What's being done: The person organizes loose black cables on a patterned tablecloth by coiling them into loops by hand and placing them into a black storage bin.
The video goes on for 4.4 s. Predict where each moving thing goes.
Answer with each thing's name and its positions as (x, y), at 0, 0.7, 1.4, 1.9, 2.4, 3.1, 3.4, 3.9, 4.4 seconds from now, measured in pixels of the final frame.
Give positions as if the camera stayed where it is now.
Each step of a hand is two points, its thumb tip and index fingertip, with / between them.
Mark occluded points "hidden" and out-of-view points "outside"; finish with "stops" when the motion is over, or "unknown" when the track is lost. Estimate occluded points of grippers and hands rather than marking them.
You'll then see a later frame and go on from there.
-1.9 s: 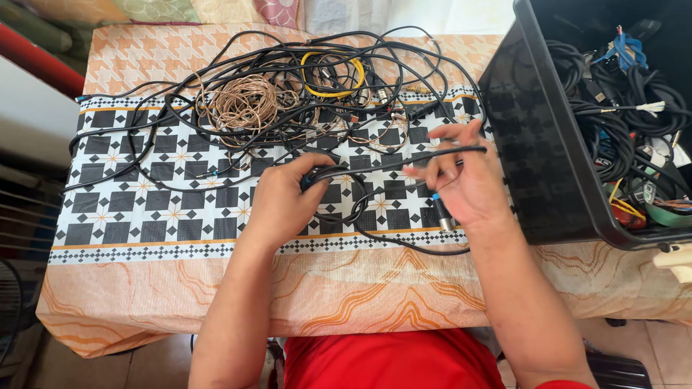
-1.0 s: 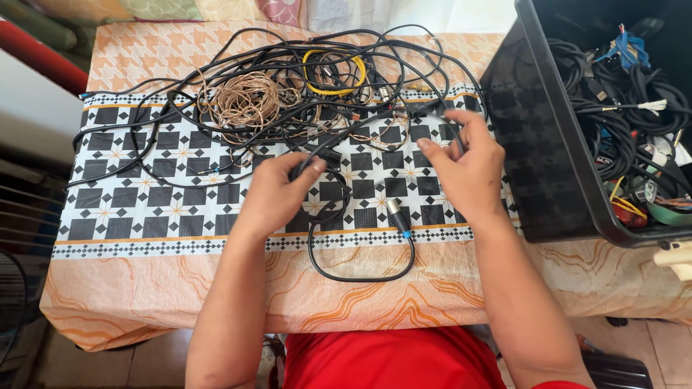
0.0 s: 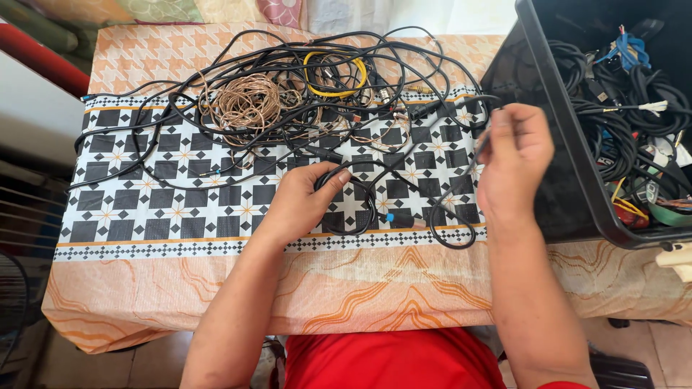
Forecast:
black XLR cable with blue-collared connectors: (362, 192) (349, 185) (356, 197) (360, 198) (368, 195) (373, 203) (380, 211) (383, 215) (386, 209)
left hand: (348, 175)/(345, 172) (330, 167)/(326, 168) (350, 177)/(345, 184) (358, 178)/(352, 180) (362, 179)/(358, 176) (379, 211)/(379, 188) (388, 219)/(361, 180) (369, 202)/(363, 192) (367, 203)/(379, 186)
right hand: (494, 112)/(496, 114) (485, 121)/(490, 111) (369, 202)/(357, 186) (377, 207)/(373, 187) (435, 155)/(429, 152) (378, 190)/(382, 170) (379, 185)/(375, 186) (386, 186)/(386, 194) (386, 183)/(381, 183)

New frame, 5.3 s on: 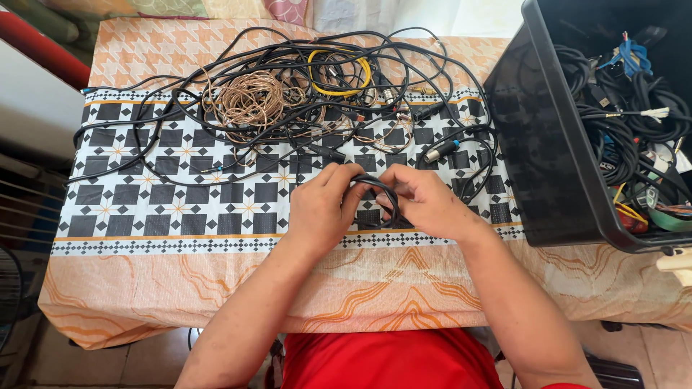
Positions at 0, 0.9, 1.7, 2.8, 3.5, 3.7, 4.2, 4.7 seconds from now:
black XLR cable with blue-collared connectors: (374, 197) (359, 193) (370, 186) (357, 179) (355, 182) (361, 183) (345, 169) (365, 185)
left hand: (366, 183)/(358, 171) (352, 174)/(341, 178) (376, 192)/(362, 173) (332, 174)/(335, 157) (338, 172)/(339, 166) (329, 166)/(340, 172) (304, 149)/(317, 153) (334, 161)/(342, 167)
right hand: (379, 198)/(375, 194) (369, 194)/(372, 178) (382, 188)/(385, 195) (537, 140)/(506, 131) (500, 128)/(475, 126) (517, 117)/(474, 136) (461, 141)/(471, 114) (424, 189)/(418, 182)

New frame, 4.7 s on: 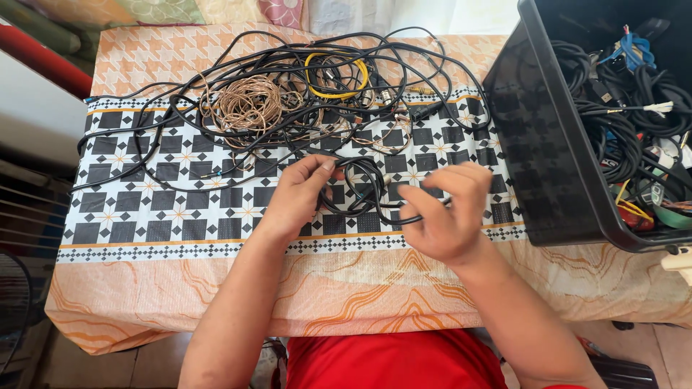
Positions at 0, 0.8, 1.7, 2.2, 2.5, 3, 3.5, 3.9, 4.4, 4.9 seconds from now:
black XLR cable with blue-collared connectors: (362, 186) (363, 182) (366, 184) (363, 183) (369, 180) (373, 174) (366, 178) (366, 200) (376, 205) (376, 212)
left hand: (332, 163)/(340, 169) (333, 160)/(344, 171) (338, 163)/(349, 171) (345, 167)/(351, 166) (335, 162)/(339, 162) (330, 160)/(334, 152) (324, 158)/(332, 150) (337, 169)/(348, 162) (348, 179)/(357, 175) (353, 180)/(358, 181)
right hand: (420, 189)/(413, 183) (465, 133)/(465, 129) (397, 175)/(398, 152) (363, 205)/(374, 197) (409, 169)/(409, 182) (519, 133)/(517, 173) (415, 206)/(409, 204) (389, 186)/(398, 155) (409, 171)/(409, 168) (409, 173)/(404, 178)

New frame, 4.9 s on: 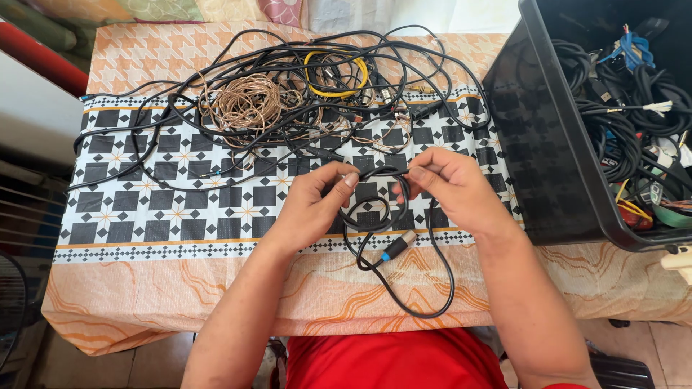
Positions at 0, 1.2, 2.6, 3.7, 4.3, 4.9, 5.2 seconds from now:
black XLR cable with blue-collared connectors: (378, 211) (398, 224) (395, 217) (390, 212) (384, 186) (378, 178) (368, 172)
left hand: (355, 179)/(360, 180) (378, 195)/(389, 179) (381, 186)/(403, 165) (387, 164)/(388, 166) (373, 165)/(364, 172) (357, 153)/(342, 171) (343, 149)/(333, 165)
right hand: (412, 172)/(406, 177) (398, 183)/(398, 181) (407, 176)/(397, 169) (395, 174)/(399, 169) (415, 168)/(413, 180) (438, 155)/(442, 157) (449, 160)/(447, 160)

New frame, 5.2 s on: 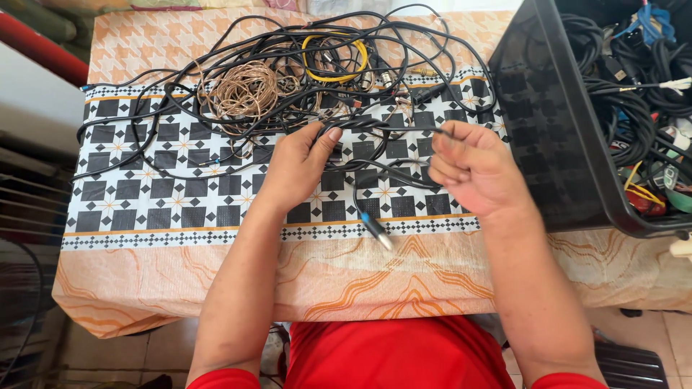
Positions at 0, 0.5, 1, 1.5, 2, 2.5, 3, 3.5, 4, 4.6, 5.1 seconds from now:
black XLR cable with blue-collared connectors: (362, 155) (354, 141) (338, 132) (335, 128) (370, 155) (373, 150) (346, 133) (336, 128) (387, 174) (396, 196) (388, 208)
left hand: (337, 132)/(328, 149) (324, 122)/(337, 138) (301, 113)/(318, 134) (298, 113)/(319, 128) (352, 145)/(352, 161) (363, 152)/(354, 160) (322, 123)/(320, 143) (288, 118)/(300, 139) (355, 151)/(360, 171) (388, 174)/(393, 140) (373, 181)/(387, 159)
right hand: (446, 140)/(444, 140) (483, 126)/(476, 126) (481, 144)/(468, 129) (444, 134)/(449, 122) (369, 170)/(381, 141) (381, 175)/(390, 170) (494, 129)/(484, 159) (413, 221)/(427, 214) (413, 160)/(410, 134) (409, 175)/(413, 166) (408, 173)/(418, 161)

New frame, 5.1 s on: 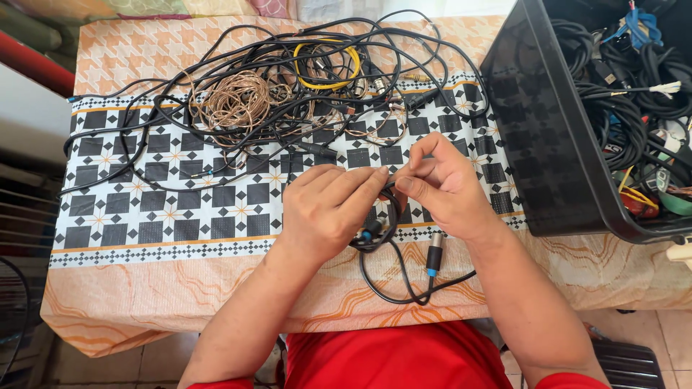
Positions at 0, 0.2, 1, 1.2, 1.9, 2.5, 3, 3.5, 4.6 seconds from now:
black XLR cable with blue-collared connectors: (385, 216) (384, 216) (360, 192) (363, 178) (363, 180) (371, 174) (388, 174) (376, 171) (372, 177)
left hand: (369, 190)/(383, 168) (370, 190)/(382, 169) (336, 157)/(342, 141) (339, 153)/(336, 137) (362, 164)/(354, 162) (376, 177)/(370, 158) (398, 197)/(384, 184) (356, 154)/(356, 167) (352, 156)/(363, 158)
right hand: (404, 180)/(413, 168) (398, 184)/(404, 176) (375, 193)/(377, 181) (354, 211)/(355, 197) (373, 188)/(379, 167) (389, 169)/(392, 167) (400, 158)/(399, 164) (409, 153)/(401, 172) (436, 135)/(439, 123)

